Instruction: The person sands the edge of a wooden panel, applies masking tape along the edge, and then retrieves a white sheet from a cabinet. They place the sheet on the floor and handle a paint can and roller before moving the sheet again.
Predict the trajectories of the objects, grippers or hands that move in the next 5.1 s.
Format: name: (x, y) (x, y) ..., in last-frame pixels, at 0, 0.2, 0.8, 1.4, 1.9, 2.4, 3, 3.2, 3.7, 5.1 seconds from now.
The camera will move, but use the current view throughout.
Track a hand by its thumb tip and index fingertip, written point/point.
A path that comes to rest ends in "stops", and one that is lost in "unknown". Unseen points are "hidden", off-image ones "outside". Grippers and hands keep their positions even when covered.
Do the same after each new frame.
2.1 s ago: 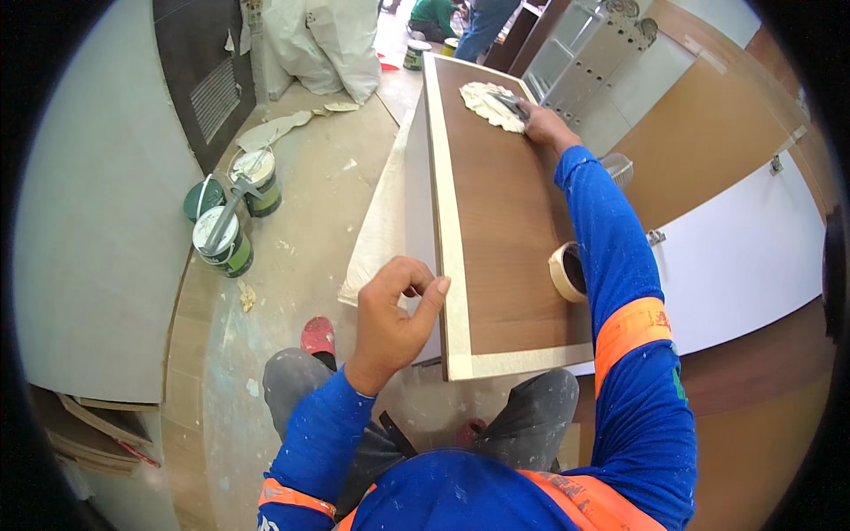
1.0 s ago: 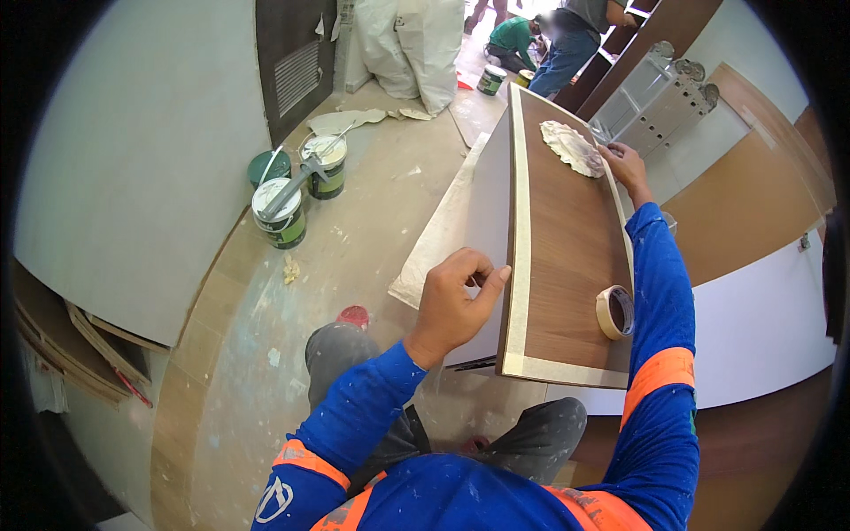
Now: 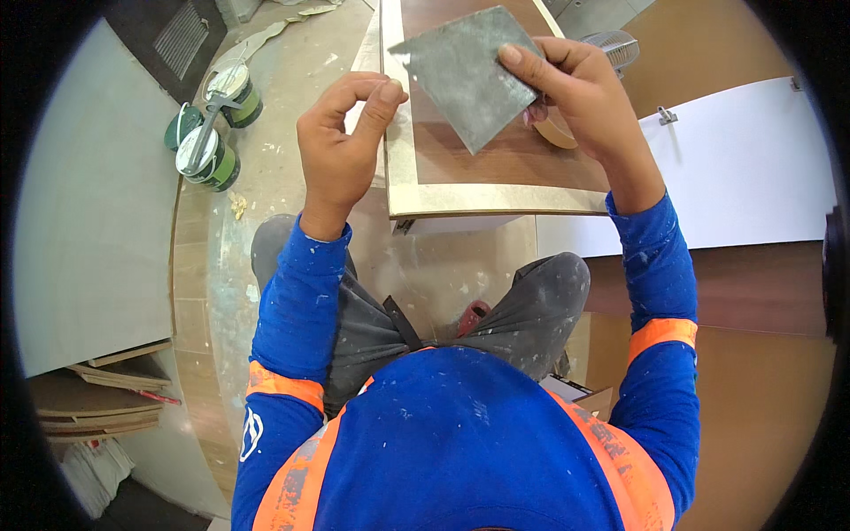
dark rectangular metal scraper blade: (471, 74) (481, 43) (525, 110) (489, 122) (484, 146) stops
left hand: (397, 94)/(401, 94) (431, 117)/(422, 109) (387, 115)/(402, 132) (394, 117)/(403, 129) (387, 197)/(398, 175) (391, 202)/(393, 186) (390, 201)/(397, 184) (391, 204)/(398, 186) (395, 201)/(401, 189) (392, 204)/(409, 180)
right hand: (507, 56)/(501, 74) (515, 29)/(508, 44) (455, 148)/(446, 91) (445, 165)/(457, 109) (440, 189)/(462, 118) (453, 197)/(460, 164) (456, 196)/(461, 169) (458, 201)/(460, 174) (457, 212)/(451, 193) (452, 210)/(450, 186)

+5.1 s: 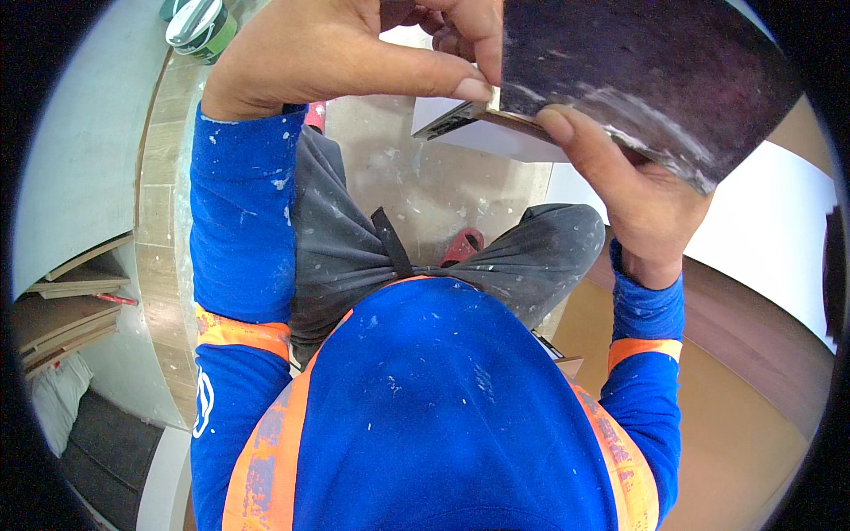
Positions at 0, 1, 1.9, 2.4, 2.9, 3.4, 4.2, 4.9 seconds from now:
dark rectangular metal scraper blade: (643, 77) (631, 76) (627, 66) (630, 66) (633, 70) (623, 66) (618, 68) (616, 69)
left hand: (458, 91)/(501, 64) (465, 96)/(525, 48) (457, 94)/(493, 75) (447, 97)/(473, 76) (456, 97)/(500, 75) (456, 97)/(502, 62) (499, 86)/(471, 70) (495, 90)/(475, 80)
right hand: (551, 133)/(562, 98) (543, 129)/(552, 78) (552, 109)/(565, 66) (556, 108)/(568, 70) (555, 118)/(565, 84) (533, 127)/(543, 86) (617, 120)/(624, 83) (588, 129)/(599, 79)

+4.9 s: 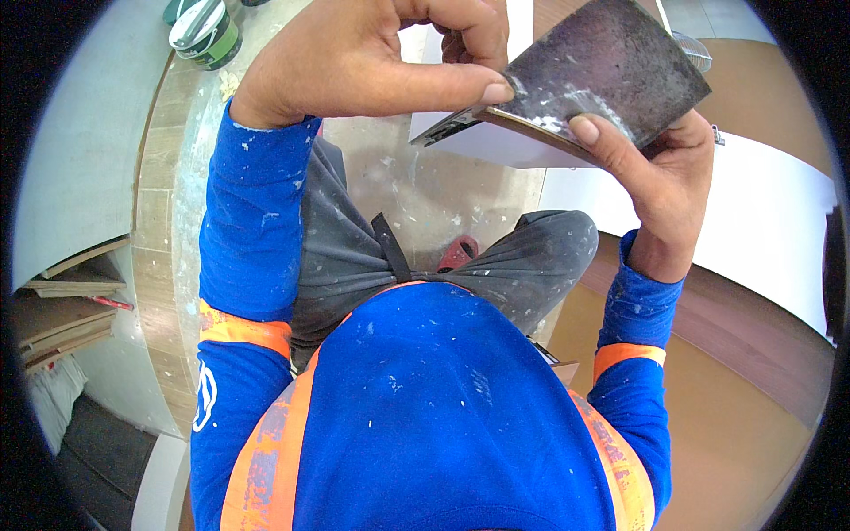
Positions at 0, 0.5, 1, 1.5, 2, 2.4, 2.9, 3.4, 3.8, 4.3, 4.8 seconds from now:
dark rectangular metal scraper blade: (603, 76) (604, 78) (603, 83) (601, 78) (602, 78) (604, 91) (613, 99) (619, 109) (622, 112) (617, 115) (617, 117)
left hand: (492, 96)/(474, 86) (498, 100)/(482, 92) (493, 103)/(469, 93) (487, 100)/(450, 85) (488, 100)/(458, 85) (493, 96)/(471, 91) (456, 80)/(498, 84) (452, 82)/(506, 90) (461, 89)/(515, 90) stops
right hand: (578, 131)/(588, 85) (577, 135)/(587, 89) (570, 136)/(583, 87) (564, 129)/(576, 76) (563, 127)/(575, 72) (571, 135)/(587, 81) (584, 141)/(600, 83) (589, 148)/(605, 93) (592, 150)/(607, 96) stops

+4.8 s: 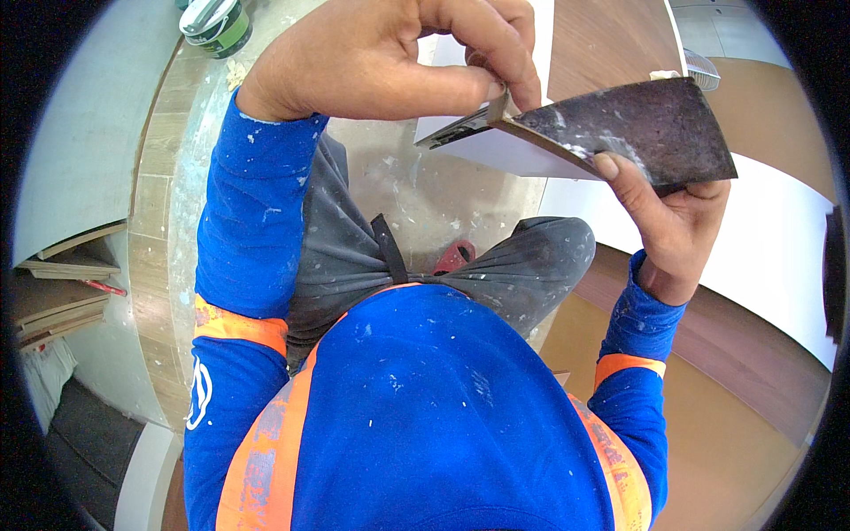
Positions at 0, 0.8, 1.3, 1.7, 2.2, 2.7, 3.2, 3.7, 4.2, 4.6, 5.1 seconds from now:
dark rectangular metal scraper blade: (632, 133) (640, 124) (646, 124) (634, 125) (630, 125) (631, 124) (631, 128) (635, 131) (631, 122) (632, 123) (672, 125)
left hand: (483, 96)/(530, 101) (496, 118)/(517, 104) (475, 136)/(496, 121) (485, 125)/(504, 99) (501, 119)/(502, 96) (501, 117)/(499, 90) (498, 117)/(503, 91) (501, 122)/(507, 98) (499, 118)/(503, 91) (485, 114)/(497, 90) (488, 117)/(507, 95)
right hand: (600, 168)/(621, 117) (611, 162)/(631, 107) (614, 164)/(633, 114) (606, 166)/(613, 116) (602, 163)/(611, 114) (603, 160)/(611, 119) (602, 161)/(612, 121) (608, 165)/(614, 125) (607, 161)/(609, 121) (606, 158)/(610, 120) (636, 159)/(654, 100)

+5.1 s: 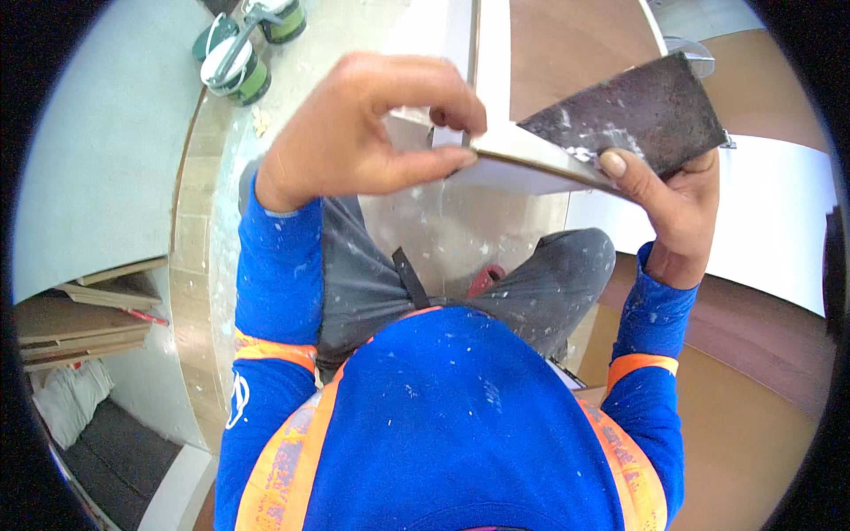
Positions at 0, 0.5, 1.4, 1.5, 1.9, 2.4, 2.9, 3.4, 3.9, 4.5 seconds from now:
dark rectangular metal scraper blade: (631, 119) (636, 126) (644, 141) (646, 137) (683, 112) (645, 92) (632, 118) (615, 113) stops
left hand: (452, 152)/(464, 129) (458, 156)/(481, 146) (462, 154)/(485, 135) (457, 157)/(485, 135) (469, 151)/(489, 135) (476, 153)/(493, 136) (462, 145)/(473, 101) (477, 138)/(480, 106) (472, 134)/(478, 106) unknown
right hand: (599, 163)/(610, 99) (623, 159)/(623, 117) (620, 167)/(627, 128) (622, 166)/(631, 127) (662, 129)/(669, 94) (625, 116)/(638, 68) (603, 158)/(616, 106) (591, 158)/(597, 113) stops

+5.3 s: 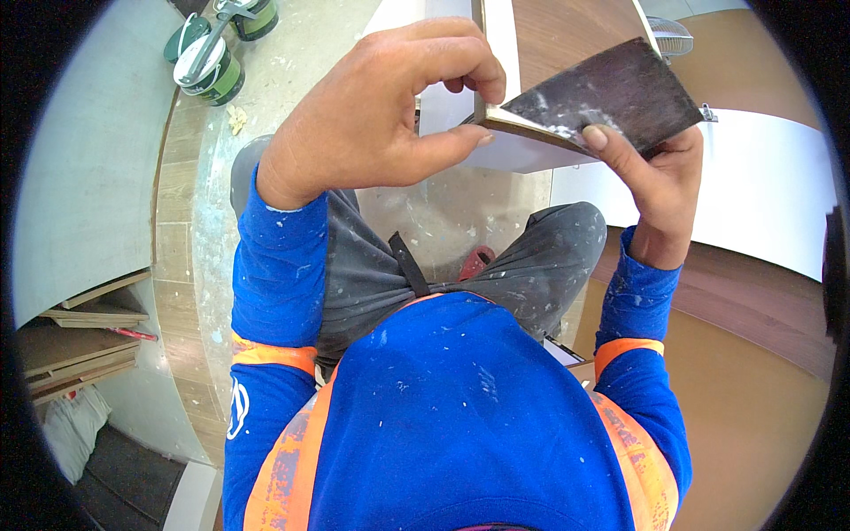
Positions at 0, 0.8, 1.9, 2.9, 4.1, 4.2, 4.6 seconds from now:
dark rectangular metal scraper blade: (608, 100) (672, 64) (631, 31) stops
roll of cream masking tape: hidden hidden (634, 65) (555, 213) (591, 181) (593, 181) (594, 195)
left hand: (475, 122)/(486, 99) (474, 125)/(474, 95) (451, 34)/(439, 42) (513, 235)/(517, 211) (465, 118)/(451, 116) (468, 118)/(453, 115) (471, 117)/(456, 112)
right hand: (590, 136)/(596, 99) (666, 95)/(659, 68) (637, 89)/(647, 70) (547, 270)/(557, 256) (554, 185)/(552, 163) (557, 181)/(554, 157) (558, 169)/(557, 150)

